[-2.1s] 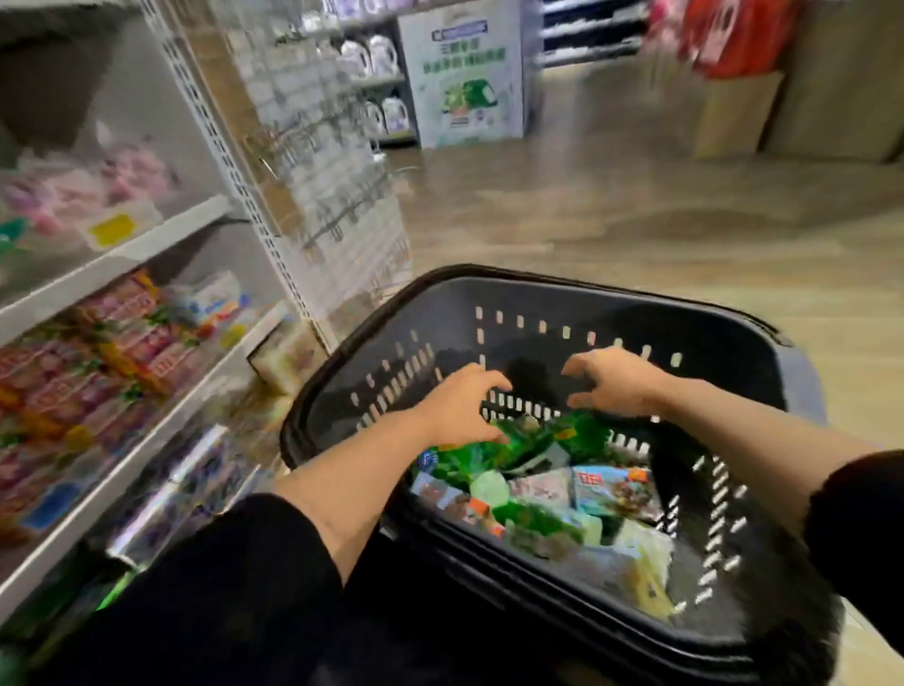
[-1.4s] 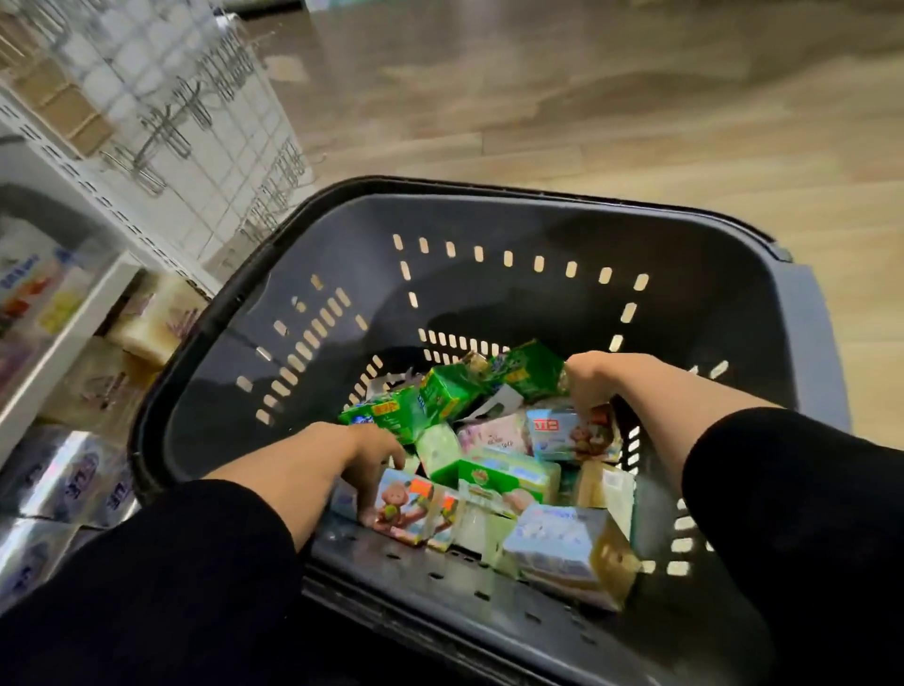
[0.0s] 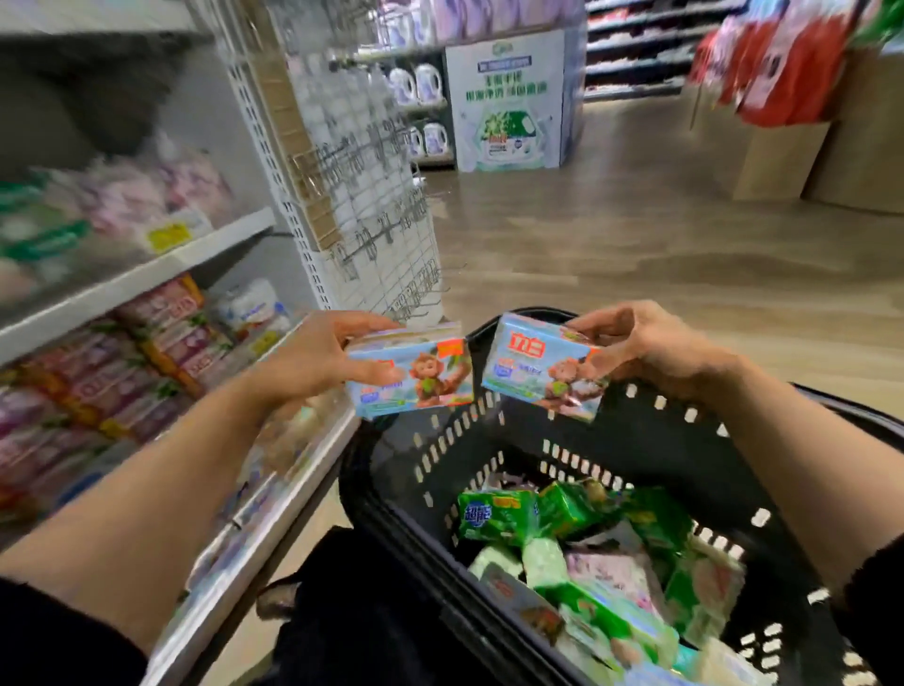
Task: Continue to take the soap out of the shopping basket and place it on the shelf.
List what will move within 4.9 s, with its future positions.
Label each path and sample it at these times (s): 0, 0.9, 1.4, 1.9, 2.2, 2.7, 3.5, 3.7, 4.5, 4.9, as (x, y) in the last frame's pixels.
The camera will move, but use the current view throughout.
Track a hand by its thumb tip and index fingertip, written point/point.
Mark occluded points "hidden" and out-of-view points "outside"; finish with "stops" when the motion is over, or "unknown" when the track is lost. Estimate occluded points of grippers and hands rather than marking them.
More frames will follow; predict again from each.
light blue monkey soap pack: (412, 372) hidden outside outside outside outside outside outside outside outside
light blue monkey soap pack: (545, 366) outside outside outside outside outside outside outside stops
right hand: (584, 394)/(556, 353) outside outside outside outside outside outside outside (301, 359)/(282, 339) (618, 484)/(611, 462)

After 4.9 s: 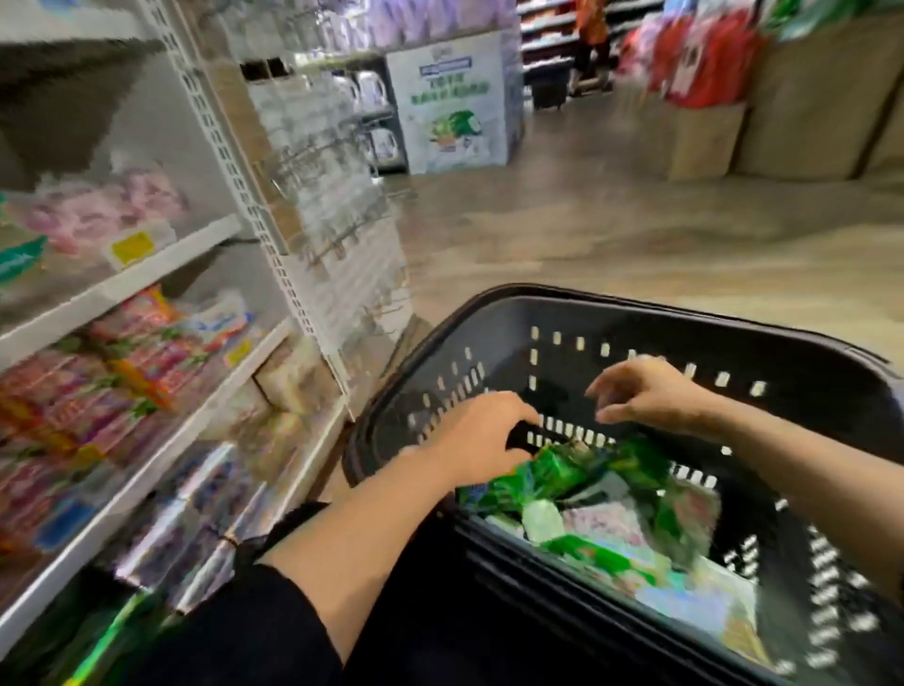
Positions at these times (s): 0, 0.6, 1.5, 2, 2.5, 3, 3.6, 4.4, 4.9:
green Chaoneng soap pack: (497, 492) (504, 480) (504, 431) (327, 333) outside hidden hidden hidden hidden
green Chaoneng soap pack: (558, 470) (555, 456) (566, 406) (430, 294) outside hidden hidden hidden hidden
left hand: (529, 448)/(535, 412) (493, 490)/(505, 451) (512, 448)/(517, 401) (340, 339)/(318, 280) outside unknown
right hand: (601, 426)/(592, 407) (560, 473)/(572, 450) (558, 412)/(589, 392) (455, 288)/(467, 265) outside unknown

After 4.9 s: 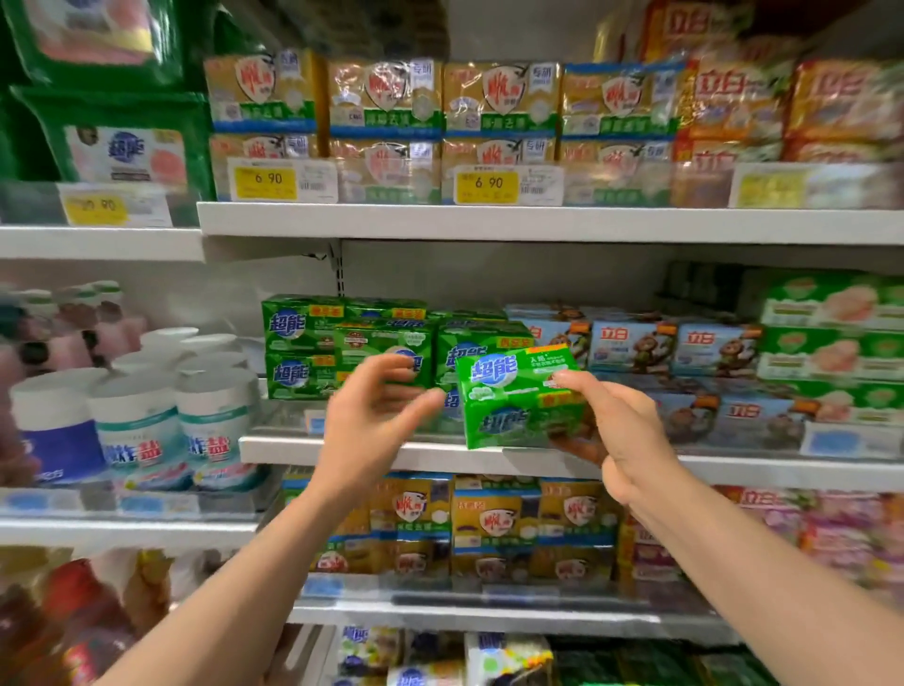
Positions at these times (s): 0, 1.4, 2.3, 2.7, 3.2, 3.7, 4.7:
green Chaoneng soap pack: (521, 397) (293, 389) (300, 410) hidden hidden hidden hidden
left hand: (446, 401)/(415, 359) (273, 387)/(280, 370) (610, 511)/(608, 460) outside unknown
right hand: (552, 378)/(556, 387) (413, 400)/(431, 333) (682, 549)/(670, 466) outside unknown

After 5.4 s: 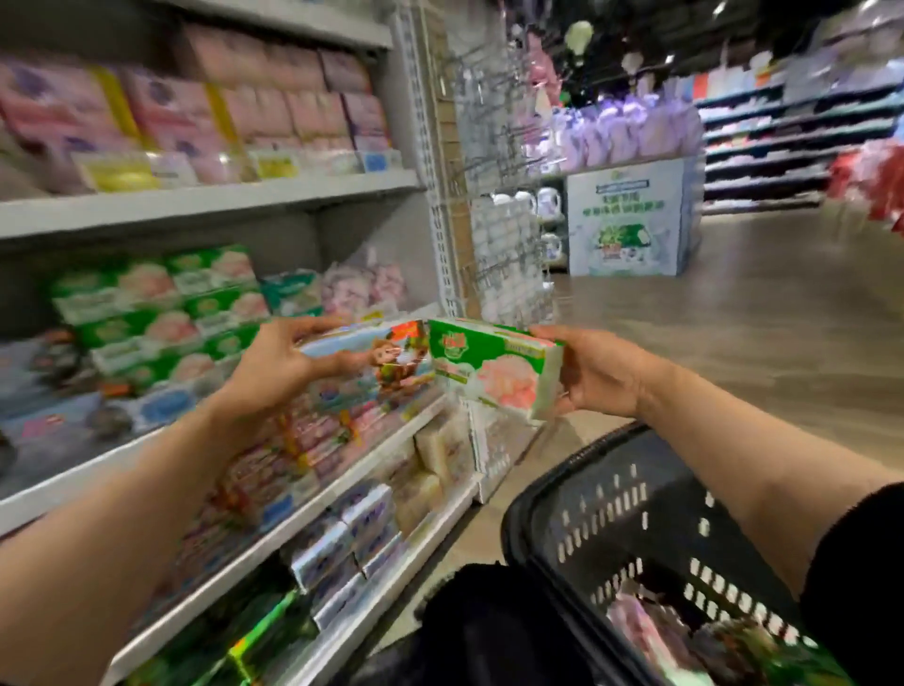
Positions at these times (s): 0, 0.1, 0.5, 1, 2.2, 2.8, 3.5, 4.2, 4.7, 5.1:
light blue monkey soap pack: (367, 361) (264, 367) outside outside outside (22, 355) (43, 368) (15, 365) stops
green and white soap box with pink picture: (493, 368) (417, 358) (116, 392) (174, 328) (201, 346) (201, 365) (185, 370) (195, 372) stops
left hand: (377, 363)/(359, 340) (281, 368)/(251, 341) outside outside outside outside (58, 391)/(10, 406) (416, 452)/(409, 422) (767, 656)/(780, 597) (714, 671)/(732, 626)
right hand: (531, 336)/(509, 349) (447, 326)/(429, 340) (142, 346)/(146, 364) (166, 291)/(184, 299) (226, 360)/(201, 323) (219, 357)/(210, 344) (190, 374)/(195, 362) (478, 422)/(480, 401) outside/(899, 673) outside

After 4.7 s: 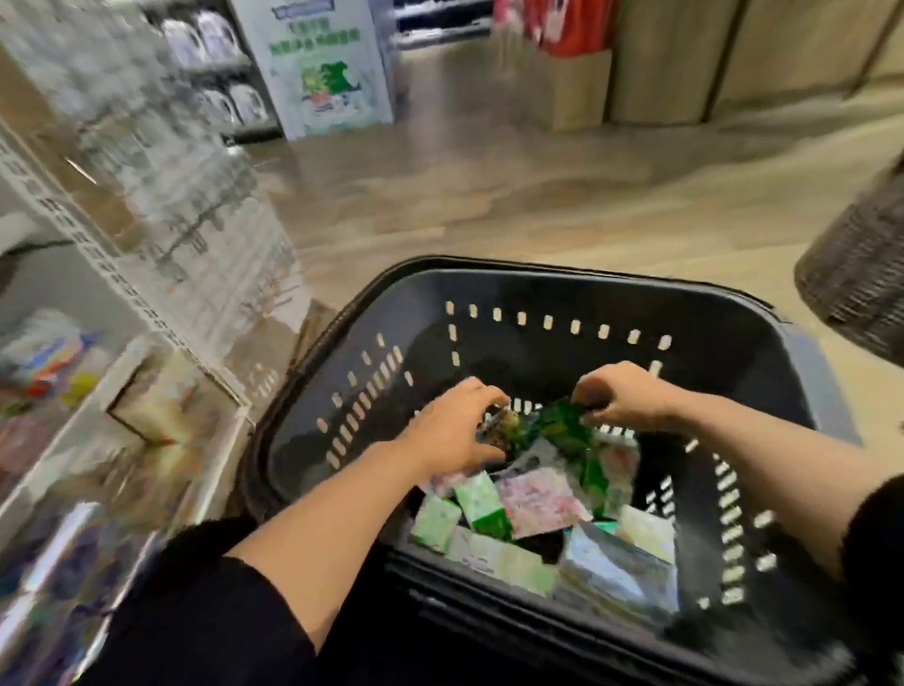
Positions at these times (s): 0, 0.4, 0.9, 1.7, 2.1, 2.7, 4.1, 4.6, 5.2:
green and white soap box with pink picture: (482, 505) (482, 505) (486, 497) (434, 390) (182, 352) hidden hidden outside outside
green Chaoneng soap pack: (559, 426) (546, 415) (549, 417) (508, 383) (342, 283) outside outside outside outside
left hand: (505, 453)/(505, 397) (480, 473)/(484, 428) (486, 523)/(485, 468) (438, 394)/(405, 369) (172, 371)/(119, 324) unknown
right hand: (584, 423)/(579, 406) (558, 432)/(573, 412) (546, 419)/(581, 403) (507, 392)/(518, 362) (376, 320)/(367, 249) outside outside outside outside

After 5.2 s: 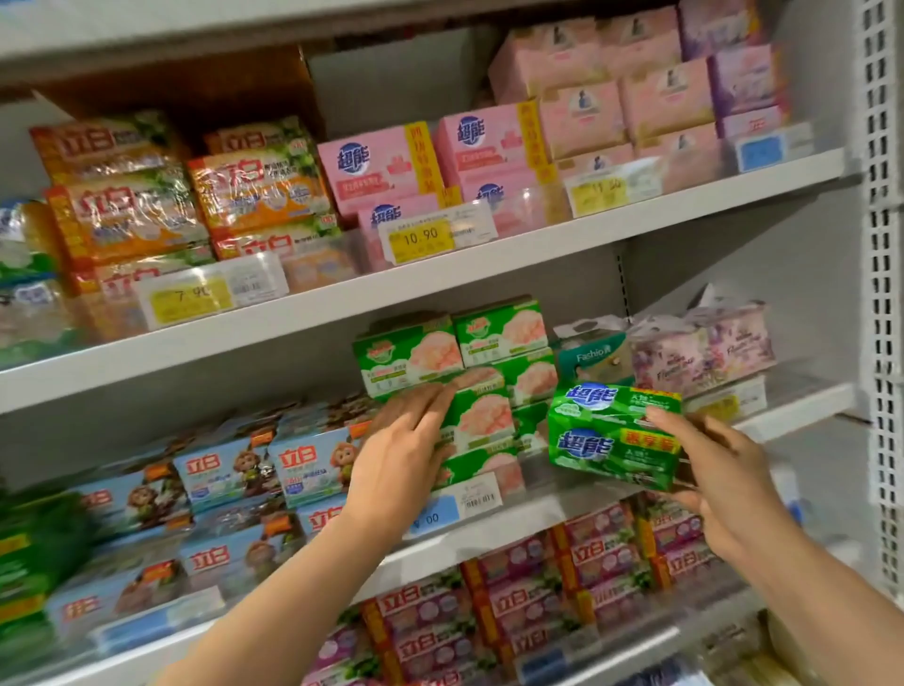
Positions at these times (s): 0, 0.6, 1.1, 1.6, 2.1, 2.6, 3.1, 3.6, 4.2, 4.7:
green and white soap box with pink picture: (466, 414) (457, 415) (446, 414) (446, 414) (446, 414) (446, 414) (446, 414) (446, 414) (446, 414) hidden
green Chaoneng soap pack: (616, 436) (559, 441) (412, 470) outside outside outside outside outside hidden hidden
left hand: (454, 465)/(447, 393) (449, 479)/(432, 397) (304, 527)/(293, 468) outside outside outside outside outside outside unknown
right hand: (646, 410)/(655, 414) (568, 466)/(585, 418) (444, 464)/(474, 409) outside outside outside outside outside outside unknown

